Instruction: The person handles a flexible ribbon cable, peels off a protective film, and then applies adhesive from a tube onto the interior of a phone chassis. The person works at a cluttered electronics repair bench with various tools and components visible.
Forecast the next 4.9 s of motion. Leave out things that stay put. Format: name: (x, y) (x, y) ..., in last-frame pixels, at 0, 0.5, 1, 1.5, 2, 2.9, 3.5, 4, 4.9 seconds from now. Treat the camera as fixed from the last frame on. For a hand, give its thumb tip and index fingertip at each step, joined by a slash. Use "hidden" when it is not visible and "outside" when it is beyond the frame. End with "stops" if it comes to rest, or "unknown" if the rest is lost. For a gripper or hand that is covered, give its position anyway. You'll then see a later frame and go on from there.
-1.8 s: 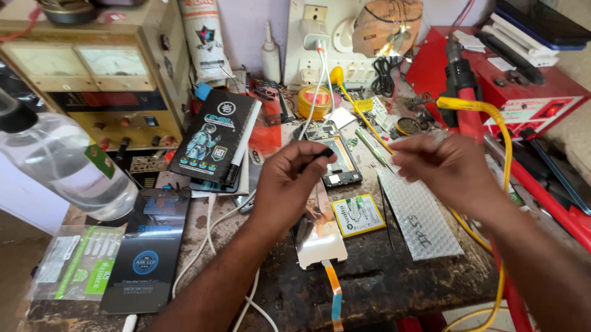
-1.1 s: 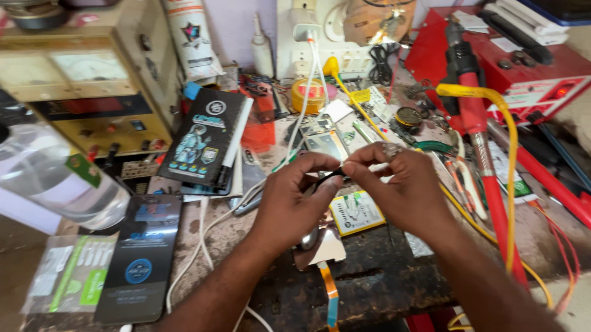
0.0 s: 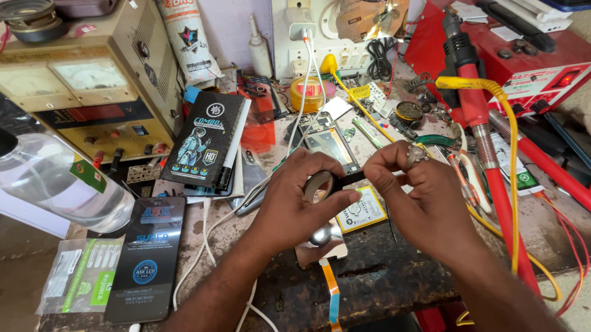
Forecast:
black tape roll: (320, 187) (329, 207) (337, 225) (333, 232) (316, 219) (315, 208) (315, 209) (317, 208) (322, 206)
strip of black tape: (352, 178) (358, 186) (360, 200) (348, 185) (322, 168) (324, 169) (325, 171) (326, 173) (322, 162)
left hand: (354, 203)/(337, 177) (358, 213)/(351, 172) (370, 237)/(378, 198) (361, 219)/(366, 170) (336, 196)/(337, 146) (342, 217)/(339, 152) (344, 222)/(339, 151) (343, 223)/(341, 154) (340, 218)/(339, 143)
right hand: (371, 169)/(368, 174) (373, 166)/(375, 176) (368, 180)/(372, 175) (432, 147)/(427, 137) (354, 212)/(354, 186) (340, 191)/(335, 180) (342, 193)/(336, 179) (344, 196)/(333, 184) (388, 151)/(381, 145)

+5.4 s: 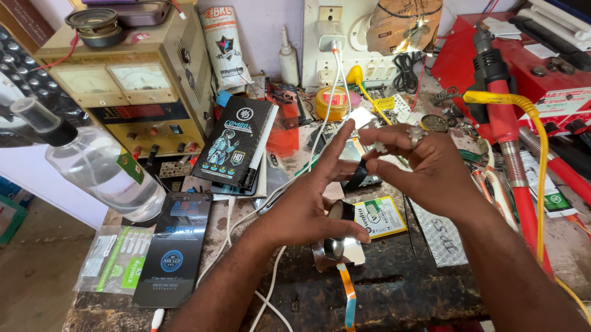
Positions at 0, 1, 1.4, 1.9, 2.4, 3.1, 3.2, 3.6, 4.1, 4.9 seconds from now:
black tape roll: (342, 216) (257, 164) (230, 148) stops
strip of black tape: (358, 175) (370, 157) (362, 164) (373, 174) (431, 301) (433, 318) hidden hidden hidden hidden
left hand: (368, 240)/(346, 121) (263, 147)/(233, 83) (359, 174)/(351, 152) (366, 177)/(369, 179) (427, 316)/(412, 272) outside/(427, 326) outside/(425, 326) outside/(414, 320) outside/(418, 313) (421, 328)/(413, 319)
right hand: (372, 169)/(364, 142) (388, 148)/(388, 135) (378, 158)/(381, 124) (402, 157)/(397, 130) (452, 287)/(457, 237) (444, 304)/(432, 260) (432, 292)/(427, 254) (468, 307)/(476, 290) (451, 311)/(445, 292) (438, 314)/(444, 302)

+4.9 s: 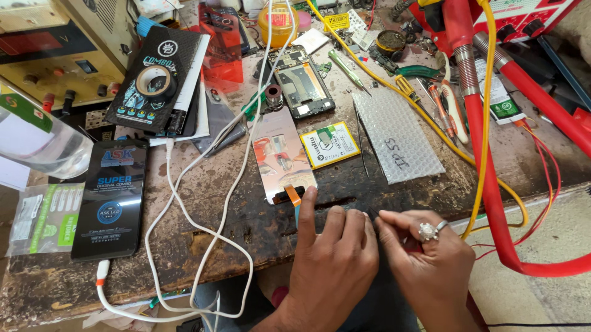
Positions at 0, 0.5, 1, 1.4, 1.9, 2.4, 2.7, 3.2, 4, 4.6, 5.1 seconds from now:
strip of black tape: hidden hidden hidden hidden hidden hidden hidden (356, 239) (327, 202) (359, 173) (347, 168)
left hand: (361, 237)/(355, 230) (360, 236)/(355, 230) (361, 233)/(356, 230) (364, 235)/(358, 231) (361, 238)/(356, 234) (361, 234)/(357, 227) (360, 233)/(361, 214) (340, 251)/(341, 253) (304, 229)/(302, 213) (271, 222)/(265, 173) (287, 169)/(281, 166)
right hand: (382, 224)/(386, 211) (379, 229)/(382, 216) (378, 228)/(380, 217) (379, 231)/(382, 218) (385, 239)/(387, 226) (406, 223)/(406, 211) (399, 205)/(399, 189) (377, 233)/(367, 236) (366, 205)/(349, 203) (368, 175)/(363, 179) (356, 160)/(323, 145)

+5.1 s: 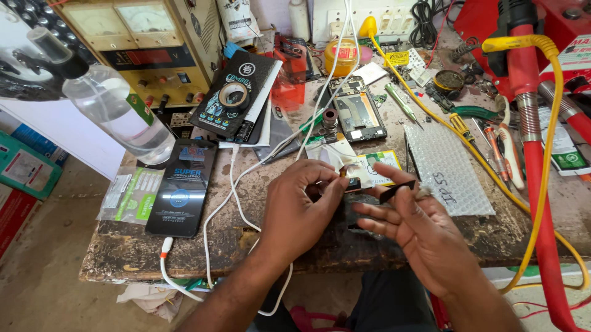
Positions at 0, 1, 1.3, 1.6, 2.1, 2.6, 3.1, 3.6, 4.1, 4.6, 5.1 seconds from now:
strip of black tape: (396, 192) (459, 233) hidden hidden hidden (429, 157) (417, 158) (422, 170) (421, 174) (403, 142) (381, 157)
phone display panel with orange ribbon cable: (334, 168) (376, 238) (375, 200) (368, 179) (359, 173) (372, 182) (383, 185) (384, 197) (386, 231) (371, 220) (367, 185)
left hand: (342, 183)/(336, 180) (385, 248)/(387, 182) (382, 199)/(388, 169) (366, 178)/(369, 160) (366, 169)/(365, 152) (372, 180)/(372, 168) (382, 180)/(360, 144) (382, 197)/(377, 165) (392, 230)/(416, 187) (376, 199)/(383, 138) (360, 183)/(330, 133)
right hand: (406, 185)/(375, 168) (450, 246)/(402, 227) (494, 163)/(445, 144) (417, 148)/(404, 143) (390, 145)/(389, 140) (444, 148)/(456, 124) (432, 156)/(461, 162) (431, 179)/(467, 177) (438, 187)/(459, 172) (436, 153)/(419, 140) (404, 171)/(407, 164)

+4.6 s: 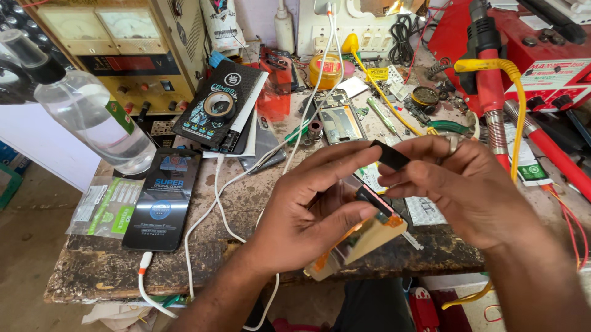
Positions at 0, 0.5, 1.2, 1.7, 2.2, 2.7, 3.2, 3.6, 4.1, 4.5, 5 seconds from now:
strip of black tape: (391, 156) (369, 169) (356, 172) (352, 168) (352, 165) (349, 161) (349, 167) (349, 167) (349, 169) (349, 168) (343, 167)
phone display panel with orange ribbon cable: (358, 231) (347, 196) (336, 194) (338, 194) (340, 193) (336, 194) (337, 195) stops
left hand: (367, 212)/(373, 153) (351, 195)/(321, 147) (353, 196)/(340, 167) (328, 173)/(329, 169) (327, 172)/(328, 164) (325, 169)/(329, 157) (322, 170)/(329, 163) (323, 172)/(328, 165) (322, 174)/(327, 165) (319, 171)/(326, 165) (313, 168)/(325, 162)
right hand: (420, 166)/(404, 154) (391, 184)/(393, 176) (382, 179)/(385, 173) (381, 179)/(379, 168) (379, 176)/(380, 166) (375, 171)/(377, 166) (376, 176)/(379, 177) (378, 176)/(379, 175) (378, 180)/(380, 186) (386, 172)/(378, 169) (374, 177)/(378, 180)

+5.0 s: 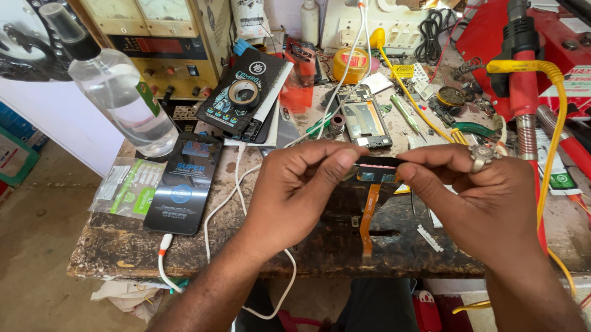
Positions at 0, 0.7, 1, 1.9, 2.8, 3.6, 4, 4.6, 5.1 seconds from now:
strip of black tape: (379, 160) (379, 164) (378, 165) (381, 166) (386, 167) (386, 147) (389, 159) (398, 169) (379, 174)
phone display panel with orange ribbon cable: (366, 191) (364, 188) (363, 190) (366, 191) (369, 196) (365, 205) (369, 208) (366, 223) (363, 235)
left hand: (351, 159)/(362, 154) (347, 176)/(360, 142) (348, 171)/(359, 147) (353, 161)/(359, 150) (354, 162)/(358, 154) (374, 180)/(379, 169) (382, 185)/(388, 171) (383, 196)/(386, 195) (379, 200)/(386, 193)
right hand: (409, 173)/(413, 176) (410, 175)/(413, 178) (408, 178)/(410, 175) (407, 177)/(408, 170) (422, 172)/(410, 161) (419, 171)/(412, 159) (422, 167)/(415, 160) (409, 203)/(395, 167) (394, 252)/(389, 168)

